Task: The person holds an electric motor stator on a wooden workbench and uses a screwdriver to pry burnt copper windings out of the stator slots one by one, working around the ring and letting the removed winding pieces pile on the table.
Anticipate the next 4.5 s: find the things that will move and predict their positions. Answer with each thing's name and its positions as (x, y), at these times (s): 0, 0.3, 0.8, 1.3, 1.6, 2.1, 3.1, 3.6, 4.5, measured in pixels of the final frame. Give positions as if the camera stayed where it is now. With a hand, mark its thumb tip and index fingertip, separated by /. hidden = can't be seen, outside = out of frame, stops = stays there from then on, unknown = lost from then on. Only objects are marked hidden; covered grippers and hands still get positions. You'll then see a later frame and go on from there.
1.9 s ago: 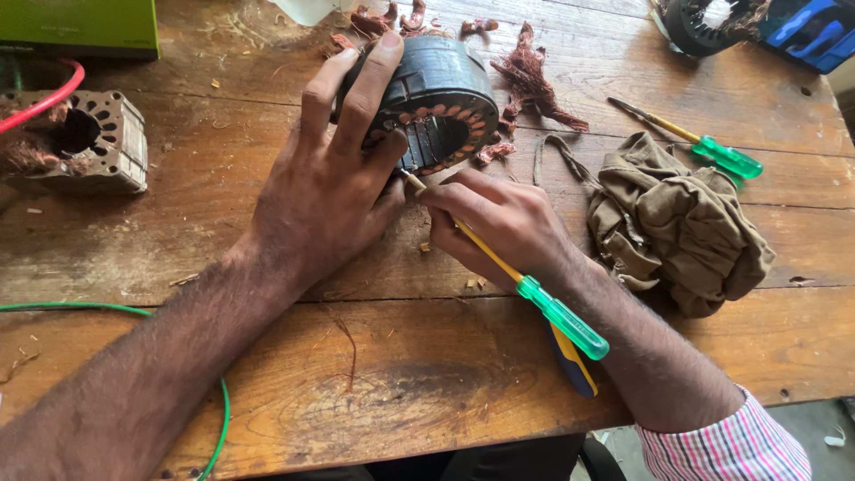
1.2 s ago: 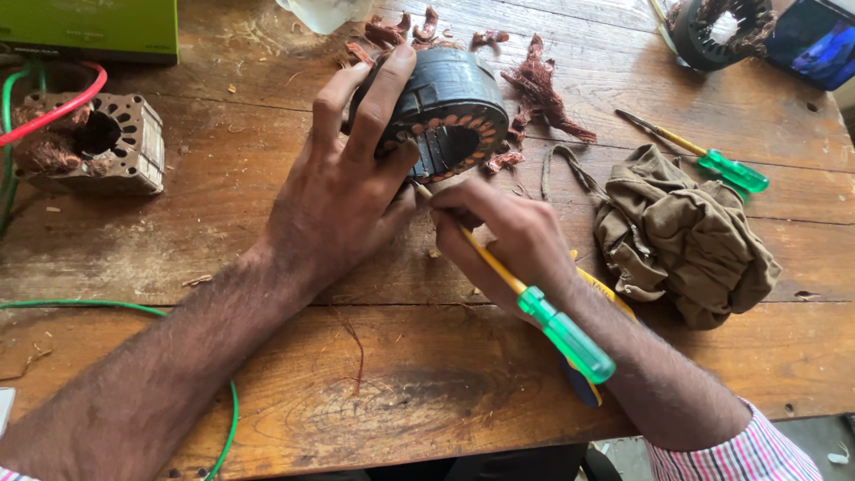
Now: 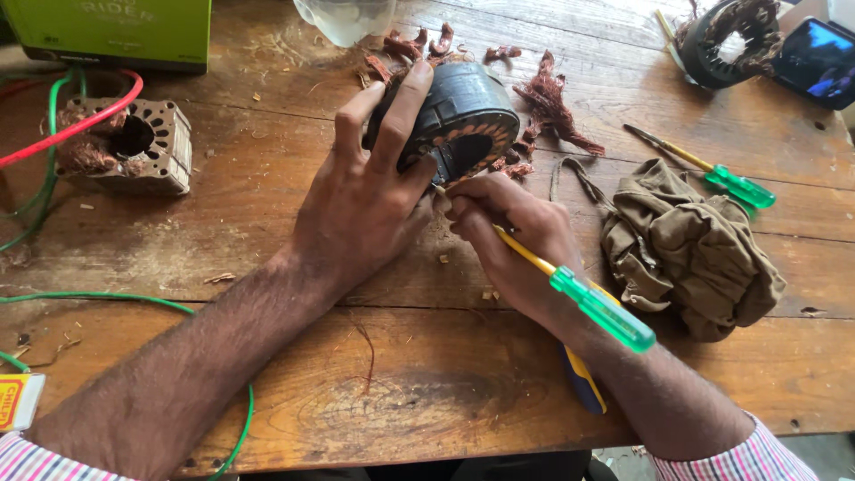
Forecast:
screwdriver with green handle and yellow shaft: (550, 271) (560, 269) (550, 253) (544, 263) (550, 261) (552, 253) (541, 275) (542, 270) (521, 268)
left hand: (436, 197)/(424, 161) (440, 192)/(433, 145) (442, 192)/(442, 154) (445, 186)/(441, 142) (437, 186)/(423, 157) (451, 192)/(432, 165) (421, 181)/(398, 166) (433, 187)/(408, 172) (426, 195)/(420, 168)
right hand: (461, 211)/(457, 193) (469, 200)/(461, 191) (455, 191)/(446, 184) (458, 186)/(456, 171) (466, 190)/(454, 182) (464, 189)/(442, 180) (454, 215)/(444, 196) (456, 215)/(442, 191) (440, 212)/(429, 190)

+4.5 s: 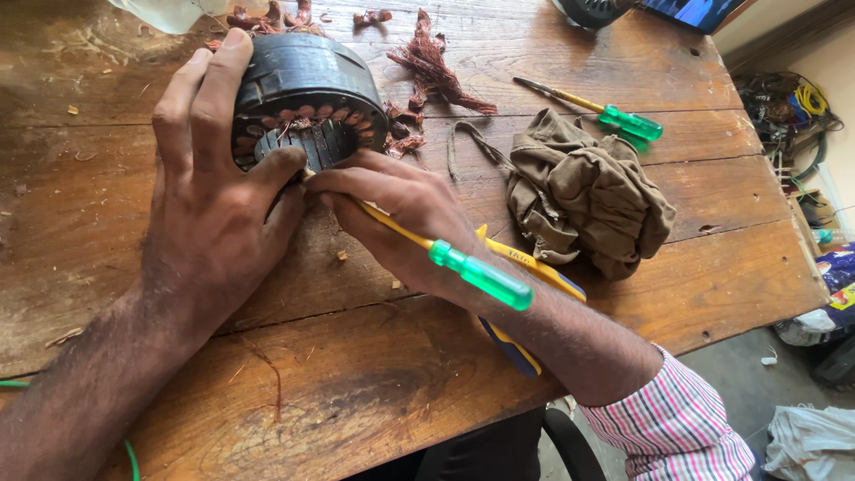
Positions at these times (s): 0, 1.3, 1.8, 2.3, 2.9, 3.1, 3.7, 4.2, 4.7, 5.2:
screwdriver with green handle and yellow shaft: (427, 246) (392, 297) (404, 287) (428, 295) (432, 290) (433, 288) (428, 282) (429, 280) (432, 281) (424, 264)
left hand: (319, 186)/(304, 158) (320, 181)/(305, 156) (324, 182)/(303, 143) (319, 183)/(315, 160) (320, 182)/(302, 150) (317, 178)/(301, 141) (317, 180)/(302, 142) (317, 178)/(299, 143) (315, 182)/(302, 143) (317, 175)/(292, 128)
right hand: (329, 204)/(310, 182) (351, 243)/(318, 205) (332, 216)/(323, 196) (349, 218)/(339, 193) (349, 213)/(338, 184) (351, 214)/(340, 186) (349, 208)/(338, 182) (353, 205)/(339, 180) (352, 208)/(342, 182) (351, 200)/(337, 173)

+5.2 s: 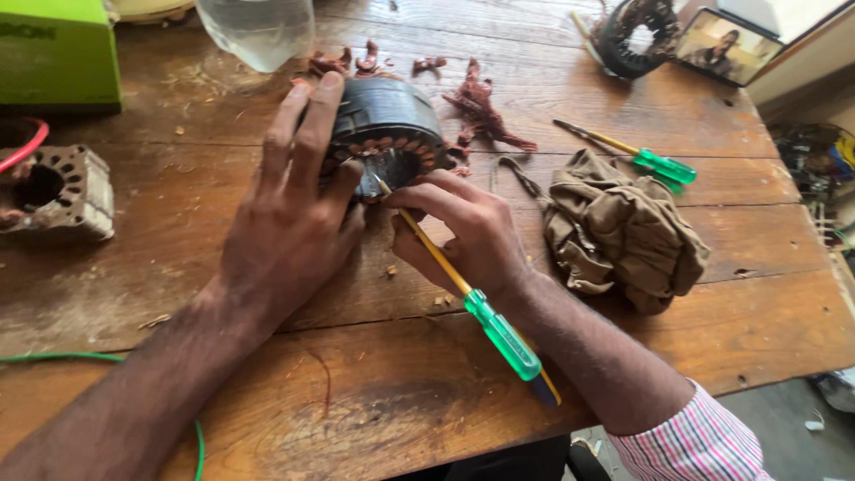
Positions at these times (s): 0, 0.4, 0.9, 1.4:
screwdriver with green handle and yellow shaft: (464, 287) (478, 276) (465, 298) (423, 336)
left hand: (370, 200)/(353, 158) (374, 198)/(348, 154) (362, 207)/(343, 159) (343, 189)/(348, 183)
right hand: (400, 224)/(391, 200) (412, 236)/(403, 216) (399, 251)/(393, 235) (393, 283)/(385, 251)

